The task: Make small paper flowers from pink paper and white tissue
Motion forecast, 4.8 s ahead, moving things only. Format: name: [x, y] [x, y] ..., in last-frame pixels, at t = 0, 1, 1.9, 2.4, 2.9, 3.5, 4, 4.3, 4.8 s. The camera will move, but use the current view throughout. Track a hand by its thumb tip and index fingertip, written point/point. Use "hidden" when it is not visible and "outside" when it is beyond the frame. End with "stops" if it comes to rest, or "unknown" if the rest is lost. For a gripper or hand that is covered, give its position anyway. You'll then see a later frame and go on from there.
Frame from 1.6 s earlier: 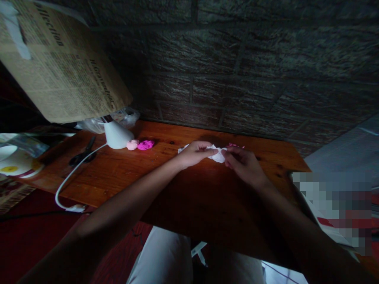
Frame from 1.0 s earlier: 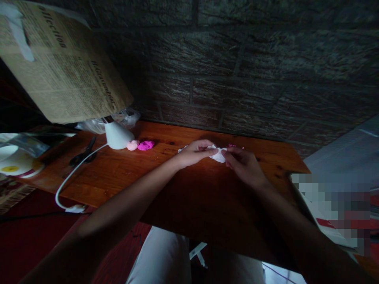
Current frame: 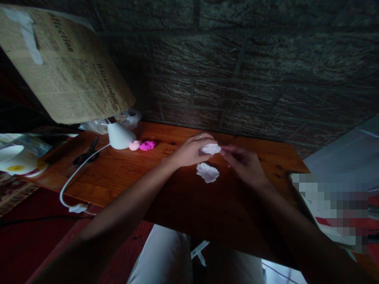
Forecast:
ruffled white tissue flower: [207, 172] [207, 172] [206, 175] [211, 158] [213, 151] [219, 147] stops
torn white tissue sheet: [211, 148] [213, 156] [183, 151] stops
left hand: [211, 154]/[218, 144] [216, 158]/[223, 155] [210, 173]/[216, 169] [215, 155]/[211, 152] [215, 148]/[214, 146] [215, 143]/[217, 136] [219, 151]/[218, 136] [220, 151]/[219, 141] [220, 148]/[217, 141]
right hand: [220, 152]/[218, 150] [217, 156]/[215, 158] [223, 150]/[222, 148] [225, 148]/[224, 146] [218, 155]/[217, 153] [222, 150]/[222, 151] [223, 152]/[222, 151] [223, 152]/[222, 153] [229, 145]/[232, 144]

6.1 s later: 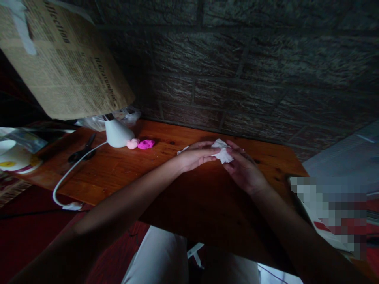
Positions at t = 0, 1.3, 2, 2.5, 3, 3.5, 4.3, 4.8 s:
ruffled white tissue flower: [221, 151] [221, 151] [222, 147] [223, 147] [221, 147] [223, 148] [213, 164] [216, 165]
torn white tissue sheet: [183, 150] [183, 150] [183, 150] [183, 150] [183, 150] [191, 147] [202, 144] [206, 151]
left hand: [219, 152]/[219, 144] [221, 154]/[220, 145] [219, 152]/[217, 142] [219, 152]/[217, 143] [219, 150]/[218, 139] [214, 138]/[212, 140] [202, 148]/[207, 147] [215, 157]/[216, 155]
right hand: [226, 149]/[225, 142] [226, 148]/[225, 142] [228, 146]/[226, 142] [228, 146]/[227, 142] [226, 148]/[225, 144] [228, 147]/[227, 141] [212, 170]/[208, 161] [219, 157]/[215, 156]

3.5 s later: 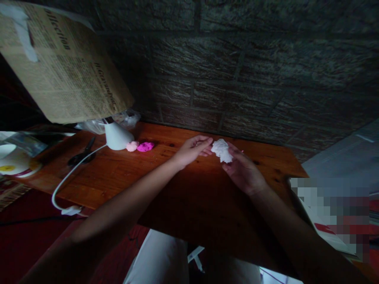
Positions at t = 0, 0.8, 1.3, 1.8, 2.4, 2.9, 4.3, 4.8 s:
ruffled white tissue flower: [221, 150] [212, 165] [215, 166] stops
torn white tissue sheet: [189, 150] [201, 146] [205, 153] [208, 158] [195, 152] hidden [187, 175] [187, 175]
left hand: [212, 140]/[211, 142] [201, 149]/[206, 149] [214, 159]/[215, 157] [214, 160]/[216, 160] [197, 154]/[198, 153] [212, 162]/[212, 160] [217, 160]/[215, 162] [218, 160]/[214, 162]
right hand: [227, 149]/[225, 142] [211, 172]/[208, 163] [218, 159]/[214, 157] [220, 160]/[215, 161] [230, 152]/[226, 149] [224, 153]/[222, 151] [220, 159]/[217, 155] [220, 159]/[222, 153]

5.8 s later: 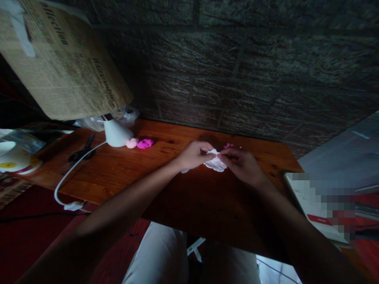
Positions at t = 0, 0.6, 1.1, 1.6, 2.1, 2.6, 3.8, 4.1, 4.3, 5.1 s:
ruffled white tissue flower: [215, 161] [214, 157] [214, 160] [214, 160] [215, 159] [213, 159] [221, 150] [225, 150] [224, 147] [219, 153]
left hand: [217, 157]/[215, 158] [213, 153]/[215, 149] [214, 153]/[216, 154] [217, 153]/[217, 155] [219, 154]/[217, 154] [216, 152]/[216, 154] [218, 155]/[219, 143] [218, 166]/[223, 143] [220, 162]/[222, 143] [200, 162]/[198, 157]
right hand: [219, 156]/[217, 159] [218, 155]/[217, 156] [219, 156]/[216, 157] [218, 156]/[215, 158] [218, 155]/[218, 150] [217, 155]/[215, 156] [224, 151]/[222, 148] [230, 150]/[226, 146] [228, 148]/[231, 134] [220, 156]/[216, 152]

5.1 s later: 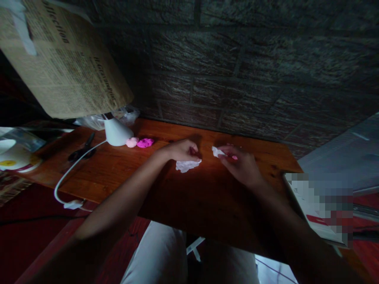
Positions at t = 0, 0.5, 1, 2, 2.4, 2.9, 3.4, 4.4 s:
ruffled white tissue flower: [219, 152] [217, 162] [217, 162] [217, 162] [217, 159] [216, 144] [217, 150] [215, 148]
torn white tissue sheet: [188, 165] [195, 162] [204, 158] [196, 153] [178, 150] stops
left hand: [199, 161]/[198, 157] [207, 162]/[207, 157] [212, 161]/[214, 156] [198, 158]/[202, 154] [214, 162]/[216, 162] [213, 151]/[211, 143] [219, 154]/[217, 146] [219, 153]/[218, 144]
right hand: [219, 155]/[216, 151] [216, 159]/[210, 159] [218, 163]/[214, 164] [224, 150]/[225, 150] [226, 147]/[225, 145] [223, 149]/[222, 146] [220, 150]/[219, 150] [220, 149]/[222, 150]

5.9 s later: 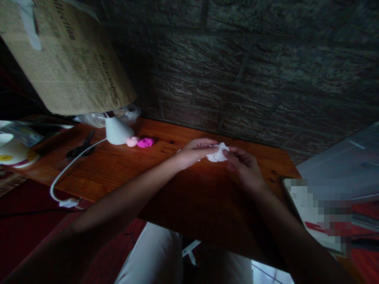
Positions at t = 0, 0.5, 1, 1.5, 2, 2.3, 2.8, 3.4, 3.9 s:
left hand: [220, 152]/[220, 146] [219, 152]/[219, 145] [215, 147]/[216, 146] [208, 158]/[210, 149] [214, 153]/[214, 149] [215, 156]/[213, 151] [217, 161]/[216, 156] [217, 161]/[218, 157] [216, 159]/[218, 159]
right hand: [222, 152]/[221, 150] [222, 152]/[222, 150] [224, 151]/[223, 150] [228, 151]/[229, 150] [224, 154]/[223, 153] [224, 152]/[224, 150] [220, 155]/[220, 156] [216, 160]/[215, 157] [216, 160]/[218, 154]

